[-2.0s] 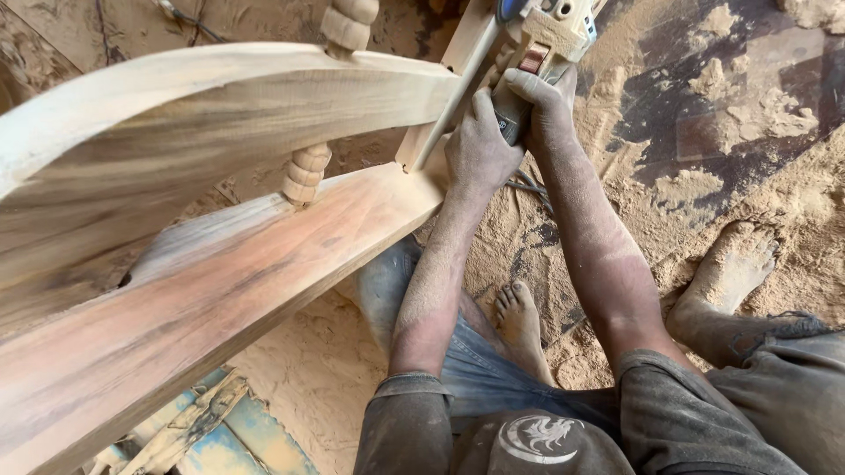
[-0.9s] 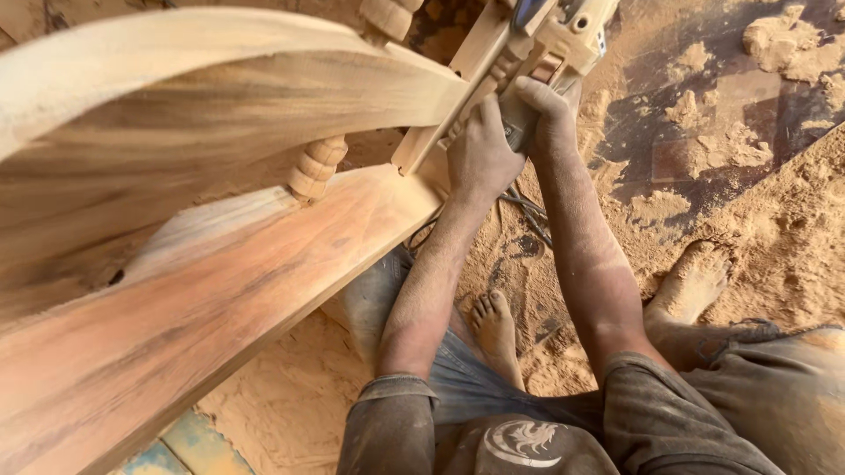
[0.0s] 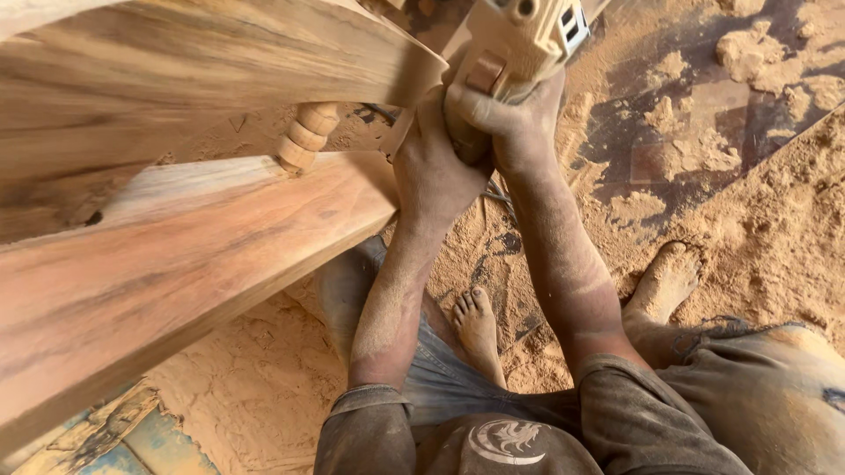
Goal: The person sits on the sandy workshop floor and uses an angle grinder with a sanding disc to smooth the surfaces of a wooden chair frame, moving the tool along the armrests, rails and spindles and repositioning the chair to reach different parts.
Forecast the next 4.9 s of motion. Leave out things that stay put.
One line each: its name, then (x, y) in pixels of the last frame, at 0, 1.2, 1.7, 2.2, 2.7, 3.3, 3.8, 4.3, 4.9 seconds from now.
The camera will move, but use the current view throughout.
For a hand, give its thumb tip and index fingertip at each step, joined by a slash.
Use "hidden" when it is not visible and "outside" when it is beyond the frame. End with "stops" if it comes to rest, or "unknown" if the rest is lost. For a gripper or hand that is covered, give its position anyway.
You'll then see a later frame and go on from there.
angle grinder with blue sanding disc: (502, 59) (472, 44) (533, 56) outside outside outside outside outside outside
left hand: (489, 127)/(448, 87) (480, 134)/(454, 103) (494, 145)/(470, 101) (519, 94)/(487, 52) (514, 101)/(469, 38) (523, 87)/(479, 15) (524, 85)/(488, 17) (551, 38)/outside (537, 55)/outside
right hand: (468, 97)/(481, 57) (442, 102)/(479, 22) (504, 81)/(513, 59) (518, 31)/outside (506, 32)/outside (518, 3)/outside outside outside outside

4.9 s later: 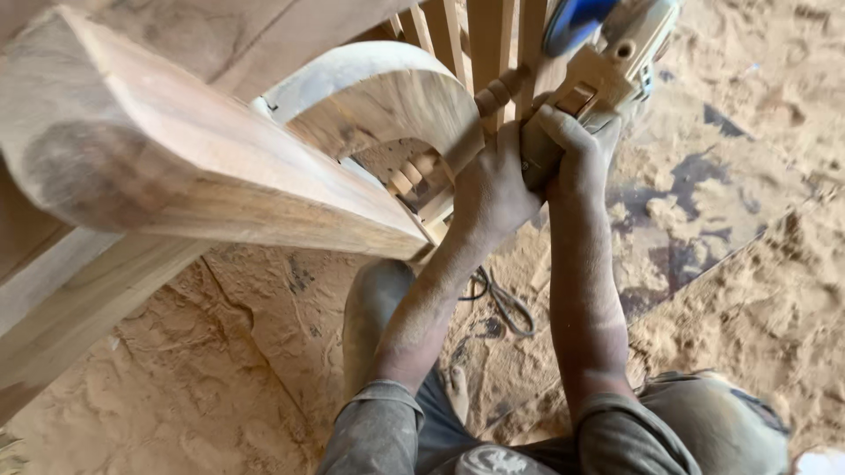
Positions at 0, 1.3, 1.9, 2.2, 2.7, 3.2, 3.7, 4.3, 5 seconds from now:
angle grinder with blue sanding disc: (594, 90) (570, 109) (561, 96) (559, 104) (547, 102) (549, 114) (571, 82) (577, 82) (552, 118)
left hand: (548, 176)/(517, 127) (536, 195)/(502, 141) (533, 181)/(495, 130) (534, 195)/(494, 146) (523, 196)/(487, 149) (518, 208)/(485, 163) (534, 190)/(498, 115) (529, 187)/(492, 122) (514, 209)/(480, 153)
right hand: (551, 117)/(564, 90) (528, 152)/(542, 98) (524, 137)/(536, 71) (521, 138)/(530, 80) (513, 147)/(525, 91) (521, 165)/(516, 130) (541, 125)/(540, 89) (545, 110)/(551, 61) (516, 144)/(514, 109)

